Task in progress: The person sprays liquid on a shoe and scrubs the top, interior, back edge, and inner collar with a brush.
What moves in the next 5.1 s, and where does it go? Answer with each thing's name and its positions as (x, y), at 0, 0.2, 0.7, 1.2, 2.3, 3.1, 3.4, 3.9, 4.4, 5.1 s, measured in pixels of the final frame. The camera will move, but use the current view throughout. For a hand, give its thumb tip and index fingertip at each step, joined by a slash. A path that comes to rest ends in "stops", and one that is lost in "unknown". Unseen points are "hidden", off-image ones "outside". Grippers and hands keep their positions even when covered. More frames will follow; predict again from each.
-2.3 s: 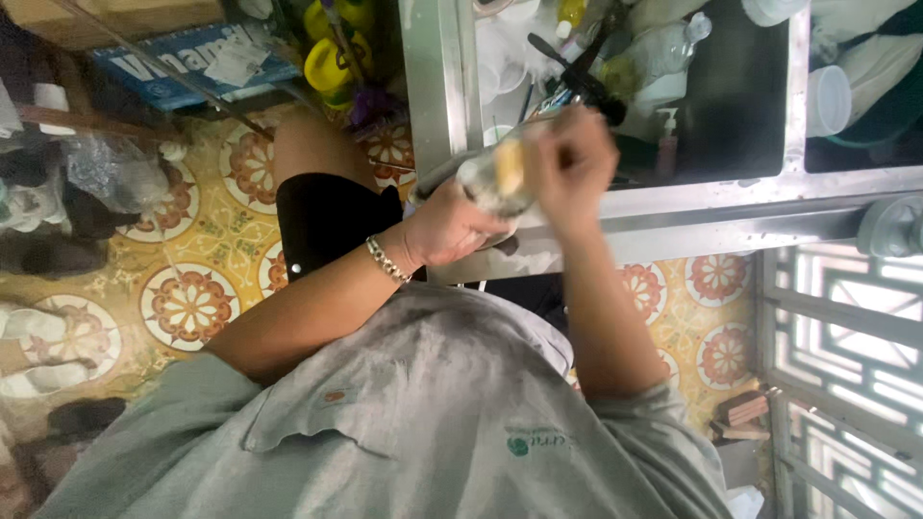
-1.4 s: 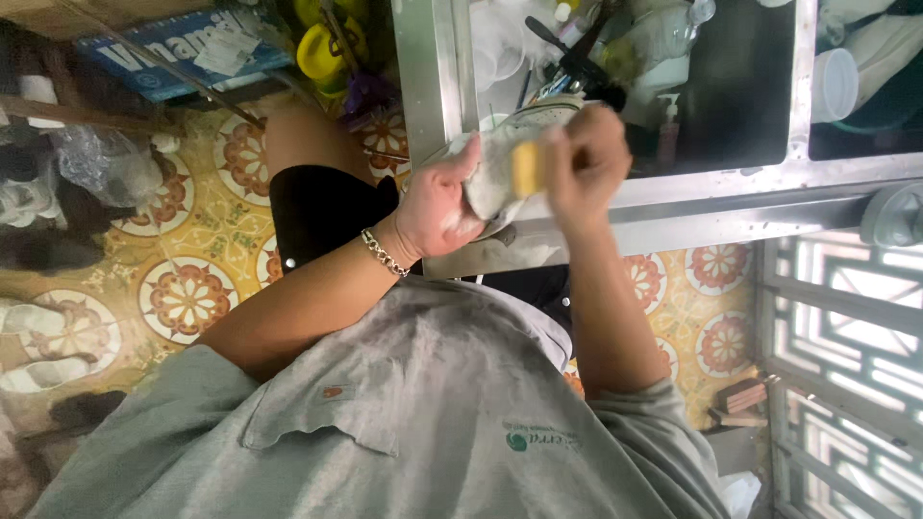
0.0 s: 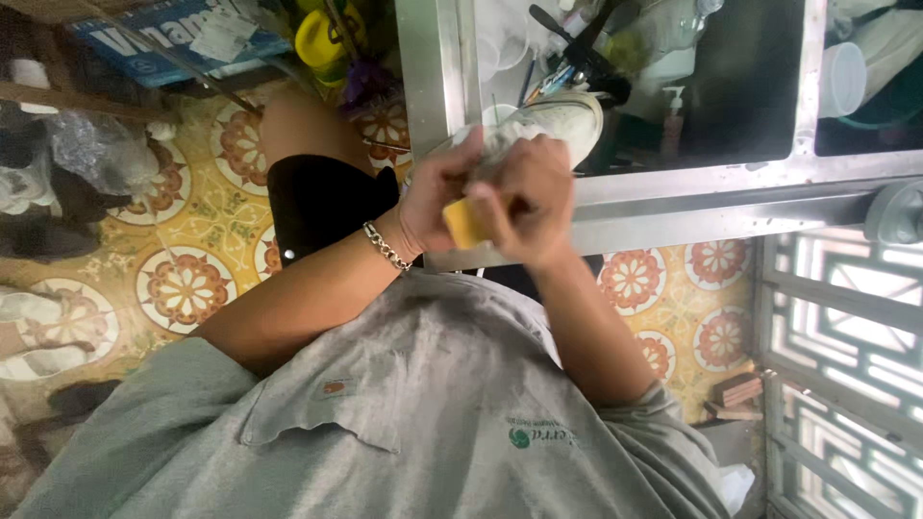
white and mint sneaker: (531, 141) (514, 151) (516, 149) (537, 141) (529, 158) (489, 205) (489, 177) (493, 171) (497, 174) (471, 165)
yellow scrub brush: (464, 222) (538, 156) (520, 171) (475, 212) (657, 191) (602, 176) (609, 184) (601, 180) (617, 187) (596, 194)
gray insole: hidden hidden hidden hidden (559, 119) (503, 199) (532, 185) (530, 183) (533, 184) (603, 153)
left hand: (475, 123)/(526, 143) (477, 121)/(526, 136) (470, 129)/(514, 144) (483, 121)/(524, 141) (530, 187)/(511, 192) (479, 261)/(464, 209) (501, 178)/(482, 180) (459, 168)/(481, 173) (494, 184)/(500, 183) (589, 144)/(575, 145)
right hand: (491, 166)/(508, 192) (554, 127)/(559, 156) (540, 138)/(547, 169) (529, 150)/(531, 186) (639, 182)/(627, 176) (566, 178)/(589, 167) (571, 179)/(599, 184) (572, 178)/(595, 183) (572, 170)/(593, 164) (568, 178)/(596, 177)

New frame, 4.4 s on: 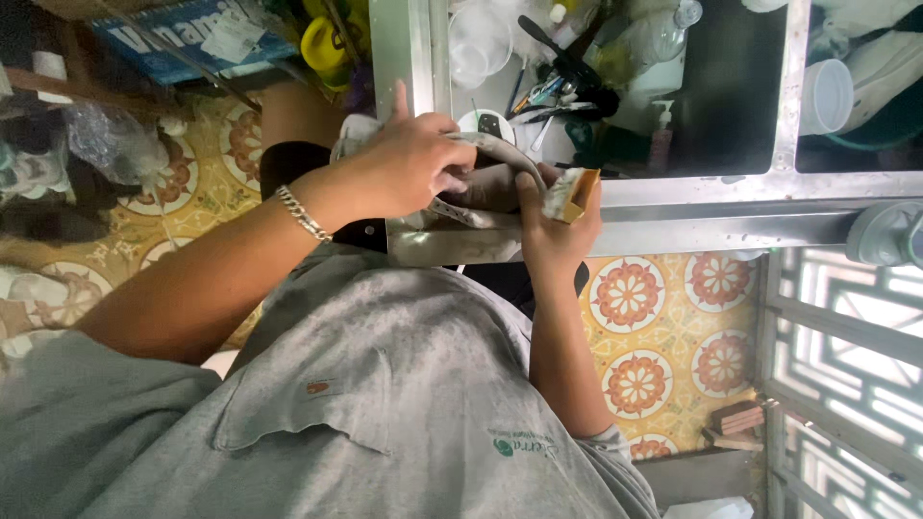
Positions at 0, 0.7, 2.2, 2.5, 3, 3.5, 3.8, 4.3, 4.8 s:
white and mint sneaker: (454, 176) (433, 167) (490, 73) (542, 85) (554, 119) (557, 120) (556, 124) stops
yellow scrub brush: (573, 195) (554, 201) (605, 174) (605, 179) (592, 156) (593, 147) (595, 141) (562, 179) (534, 182)
gray insole: (490, 187) (541, 156) (383, 23) stops
left hand: (451, 186)/(458, 185) (532, 149)/(517, 148) (463, 112)/(480, 106) (509, 61)/(526, 65) (545, 92)/(549, 92) (550, 94)/(551, 108) (550, 91)/(550, 99) (551, 93)/(547, 108) (555, 94)/(511, 122)
right hand: (528, 175)/(551, 171) (528, 184)/(553, 185) (550, 172)/(573, 162) (591, 193)/(614, 177) (574, 164)/(560, 157) (590, 175)/(544, 173) (591, 165)/(539, 170) (579, 192)/(548, 176) (553, 183)/(527, 181)

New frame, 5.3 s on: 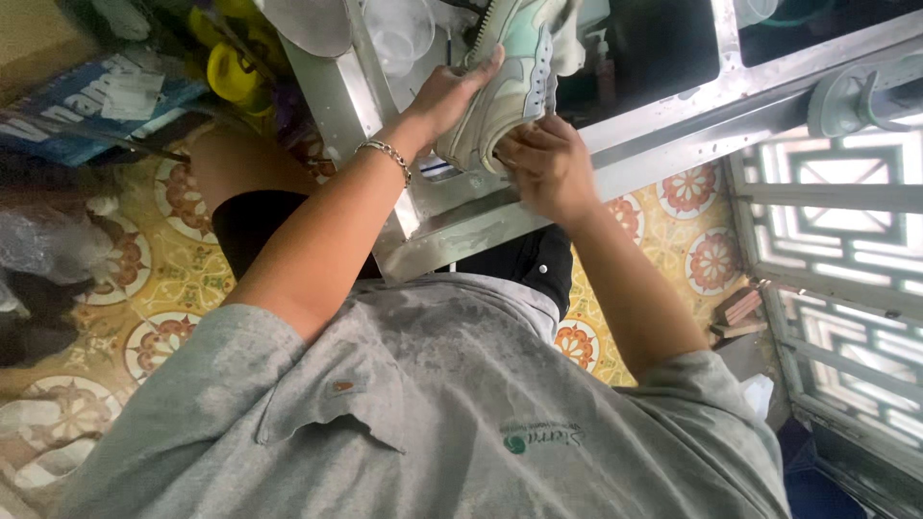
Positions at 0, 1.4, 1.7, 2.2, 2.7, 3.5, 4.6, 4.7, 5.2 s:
white and mint sneaker: (509, 84) (510, 87) (510, 91) (510, 88) (515, 93) (513, 95) (514, 94) (516, 89) (485, 152)
yellow scrub brush: (509, 147) (555, 124) (556, 113) (511, 159) (512, 159) (509, 161) (528, 186) (590, 176) (560, 155)
left hand: (503, 50)/(493, 64) (502, 57)/(504, 89) (505, 60)/(505, 88) (505, 62)/(491, 91) (507, 63)/(483, 94) (509, 61)/(504, 88) (508, 59)/(486, 95) (492, 41)/(514, 83) (440, 137)/(436, 106)
right hand: (521, 136)/(508, 147) (547, 152)/(524, 143) (552, 139)/(534, 136) (517, 176)/(513, 153) (517, 154)/(520, 166) (513, 167)/(511, 159) (547, 195)/(541, 172) (588, 193)/(594, 165) (520, 163)/(586, 136)

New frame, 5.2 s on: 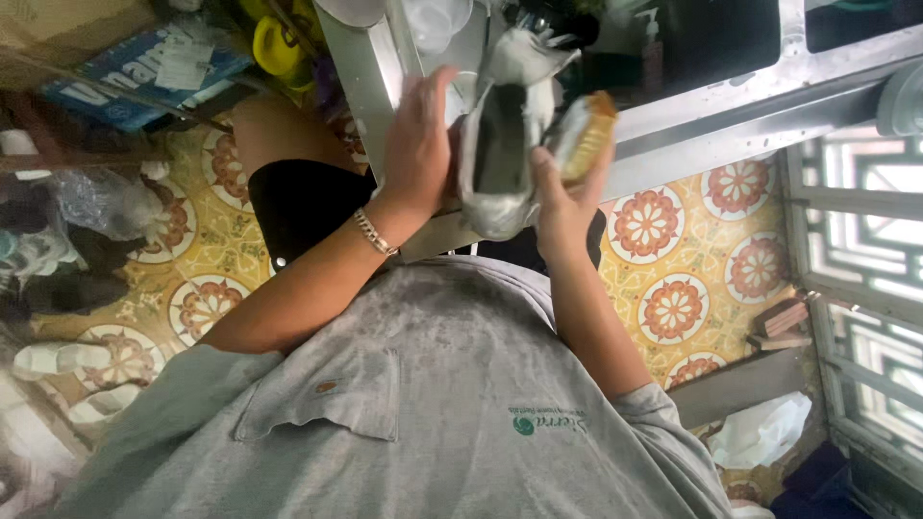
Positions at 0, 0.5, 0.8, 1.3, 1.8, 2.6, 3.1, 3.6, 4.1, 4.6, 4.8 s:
white and mint sneaker: (505, 130) (478, 113) (476, 119) (478, 120) (478, 120) (455, 135) (408, 123) (416, 135) (466, 109) (475, 112) (476, 110)
yellow scrub brush: (584, 137) (554, 169) (497, 201) (506, 189) (536, 156) (554, 46) (554, 61) (555, 79) (555, 100) (518, 164) (528, 159)
left hand: (458, 112)/(455, 80) (496, 226)/(502, 176) (485, 218)/(493, 200) (495, 219)/(490, 207) (497, 220)/(502, 181) (431, 209)/(425, 144) (366, 194)/(348, 138) (397, 219)/(382, 165) (499, 211)/(487, 160) (508, 206)/(503, 180) (512, 207)/(508, 181)
right hand: (541, 144)/(614, 118) (593, 163)/(544, 149) (535, 149)/(541, 176) (538, 149)/(548, 178) (554, 131)/(561, 164) (549, 49)/(585, 38) (480, 95)/(505, 71) (515, 66)/(522, 55) (567, 127)/(569, 82) (543, 127)/(552, 161) (546, 129)/(556, 164)

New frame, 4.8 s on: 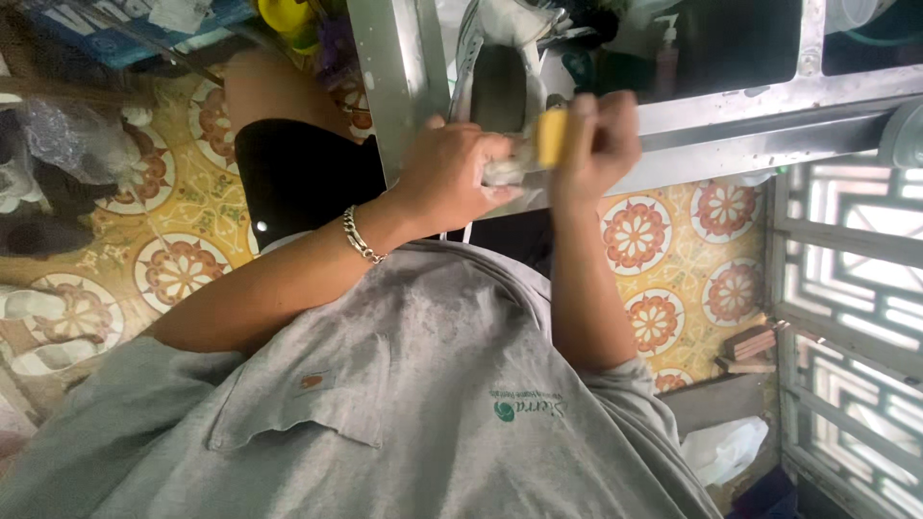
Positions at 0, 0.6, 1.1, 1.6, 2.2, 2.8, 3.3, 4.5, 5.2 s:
white and mint sneaker: (499, 84) (501, 82) (497, 79) (495, 80) (495, 81) (532, 107) (482, 128) stops
yellow scrub brush: (549, 138) (557, 133) (520, 157) (507, 157) (625, 97) (650, 81) (673, 116) (538, 171) (581, 160)
left hand: (522, 191)/(521, 164) (521, 189)/(502, 168) (518, 188)/(501, 169) (519, 189)/(501, 173) (511, 196)/(508, 153) (518, 165)/(525, 133) (523, 179)/(529, 150) (519, 164)/(518, 172) (515, 162)/(509, 156)
right hand: (573, 107)/(577, 148) (583, 104)/(568, 144) (558, 118)/(550, 157) (557, 97)/(559, 140) (636, 111)/(608, 73) (598, 139)/(613, 83) (675, 116)/(704, 93) (533, 177)/(549, 155) (561, 168)/(579, 147)

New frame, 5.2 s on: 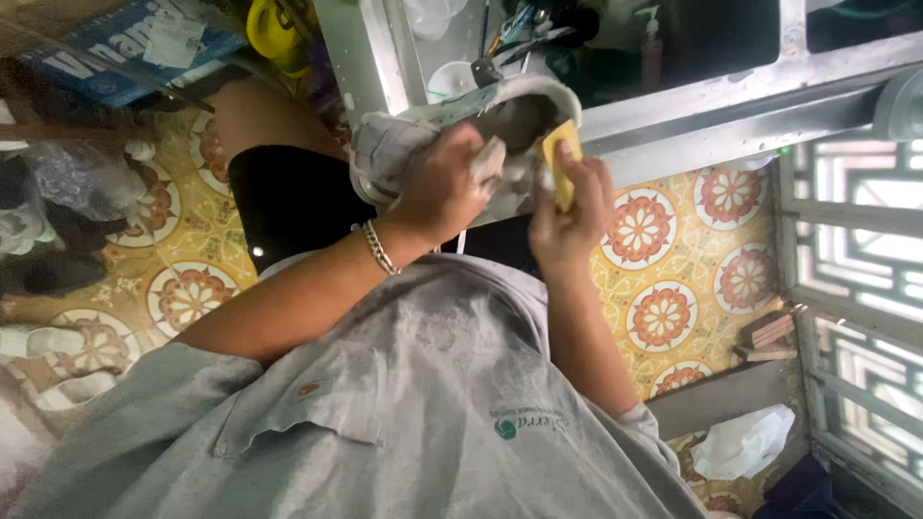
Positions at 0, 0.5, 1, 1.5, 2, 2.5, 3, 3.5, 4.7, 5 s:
white and mint sneaker: (459, 141) (462, 137) (475, 135) (482, 127) (481, 131) (486, 131) (478, 134) (487, 129) (487, 131) (482, 120)
yellow scrub brush: (560, 163) (565, 158) (560, 163) (549, 139) (540, 118) (529, 145) (519, 170) hidden (528, 147) (569, 156)
left hand: (499, 169)/(491, 164) (506, 176)/(500, 179) (490, 141)/(454, 60) (520, 164)/(488, 99) (521, 161)/(476, 112) (522, 161)/(501, 80) (519, 148)/(485, 90) (524, 152)/(500, 76) (521, 146)/(484, 95) (508, 112)/(466, 105)
right hand: (541, 172)/(556, 150) (541, 172)/(550, 151) (548, 176)/(554, 153) (504, 180)/(499, 158) (534, 158)/(524, 141) (524, 158)/(525, 144) (520, 174)/(514, 144) (525, 161)/(526, 155) (541, 180)/(505, 150) (576, 193)/(564, 156)

